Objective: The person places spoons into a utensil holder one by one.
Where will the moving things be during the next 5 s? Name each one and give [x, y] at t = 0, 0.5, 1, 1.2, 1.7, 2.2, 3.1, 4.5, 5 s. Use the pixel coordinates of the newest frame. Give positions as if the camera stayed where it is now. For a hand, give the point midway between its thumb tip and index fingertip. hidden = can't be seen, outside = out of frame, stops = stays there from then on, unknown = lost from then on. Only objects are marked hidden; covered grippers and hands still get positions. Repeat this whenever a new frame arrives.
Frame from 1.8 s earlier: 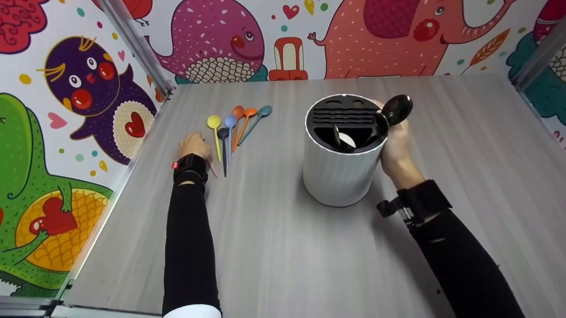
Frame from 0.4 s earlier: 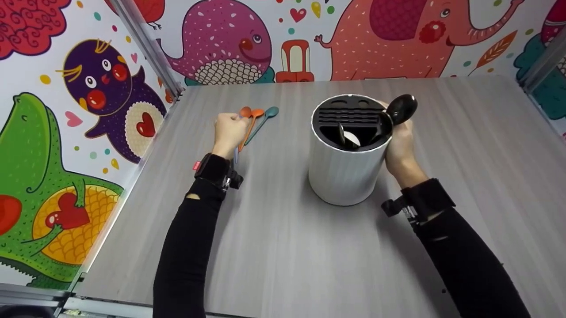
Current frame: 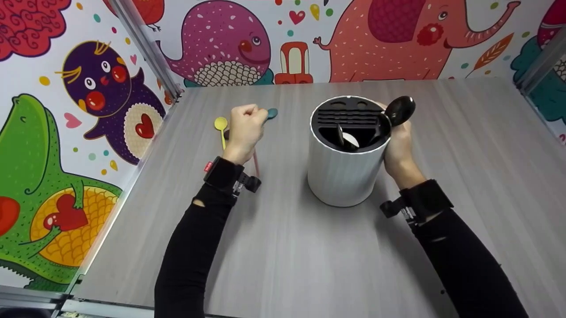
pink spoon: [256, 159] [283, 139] [299, 114] [303, 107] [321, 126] hidden hidden [320, 126] [320, 126]
left hand: [258, 123] [277, 103] [290, 72] [292, 62] [323, 88] [333, 113] [329, 120] [300, 95] [246, 89]

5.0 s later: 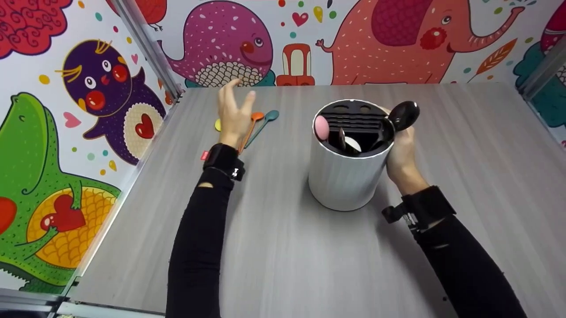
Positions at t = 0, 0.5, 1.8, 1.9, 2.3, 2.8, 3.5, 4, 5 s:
yellow spoon: [218, 126] hidden [226, 137] [226, 138] [228, 139] [232, 146] [235, 154] [234, 150] [242, 165]
dark navy spoon: hidden hidden [235, 139] [234, 138] [237, 140] [243, 149] [248, 157] [245, 178] [245, 178]
light blue spoon: [237, 143] [237, 143] [241, 130] [240, 130] [243, 131] [249, 141] [254, 148] [252, 164] [252, 164]
rust orange spoon: [244, 129] [244, 129] [248, 130] [248, 130] [251, 132] [258, 139] [263, 142] stops
bright orange spoon: [250, 132] [250, 132] [255, 131] [255, 130] [259, 131] [265, 134] [270, 136] stops
teal spoon: [261, 129] [261, 129] [265, 129] [264, 129] [271, 132] [274, 137] stops
left hand: [247, 91] [235, 114] [246, 143] [245, 142] [248, 145] [254, 153] [261, 160] [247, 142] [239, 151]

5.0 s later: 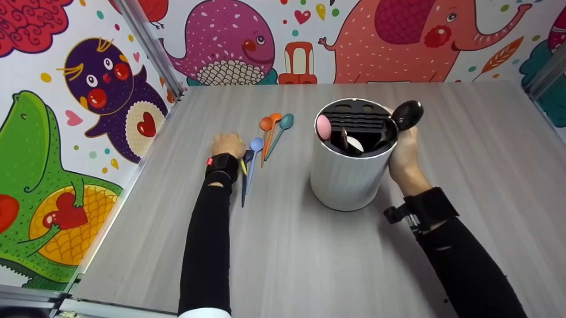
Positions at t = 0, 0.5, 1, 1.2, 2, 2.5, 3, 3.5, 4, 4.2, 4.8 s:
yellow spoon: [242, 164] [240, 166] [236, 133] [239, 130] [263, 139] [285, 146] [292, 119] [315, 111] [325, 130] [328, 131] [333, 120]
left hand: [240, 149] [241, 149] [237, 140] [241, 137] [274, 123] [277, 110] [269, 75] [301, 65] [328, 93] [337, 98] [349, 120]

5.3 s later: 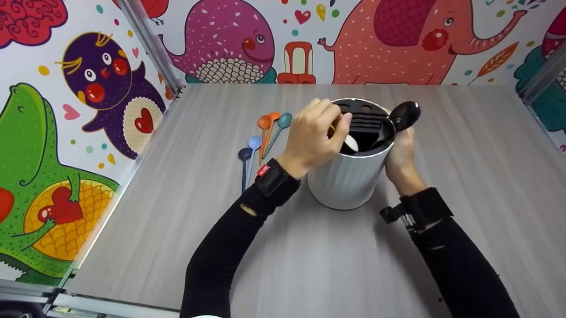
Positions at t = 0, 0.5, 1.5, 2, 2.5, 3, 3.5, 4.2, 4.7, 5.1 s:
dark navy spoon: hidden hidden hidden [244, 186] [246, 187] [248, 189] [261, 180] [268, 194] stops
light blue spoon: [251, 161] [251, 161] [251, 161] [251, 161] [253, 160] [263, 135] [257, 122] [267, 146] [284, 144] [300, 127]
left hand: [341, 126] [337, 127] [277, 108] [260, 127] [262, 143] [266, 136] [265, 123] [275, 122] [291, 104] [295, 80]

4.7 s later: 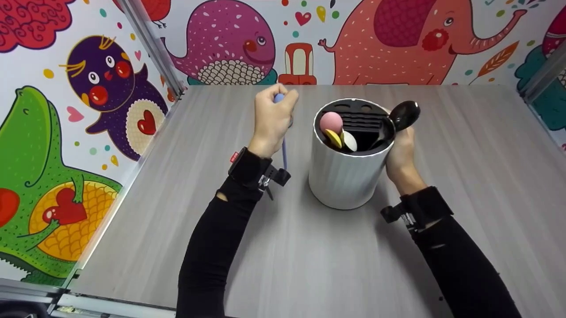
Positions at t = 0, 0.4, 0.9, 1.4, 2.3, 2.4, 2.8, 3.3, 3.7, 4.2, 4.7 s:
light blue spoon: [284, 141] [296, 124] [296, 96] [318, 118] [333, 117] [330, 120] [337, 130] [334, 130] [331, 129] stops
left hand: [291, 104] [295, 80] [285, 51] [317, 81] [346, 118] [344, 121] [346, 129] [344, 129] [336, 116] [321, 112] [298, 105]

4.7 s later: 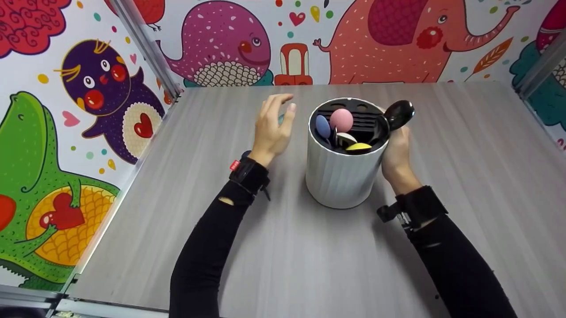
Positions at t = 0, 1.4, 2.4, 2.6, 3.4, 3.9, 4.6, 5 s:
dark navy spoon: [266, 193] [257, 175] hidden hidden [222, 165] [239, 163] [273, 161] [289, 144]
left hand: [293, 105] [252, 153] [255, 157] [255, 154] [259, 145] [266, 133] [287, 116] [294, 104]

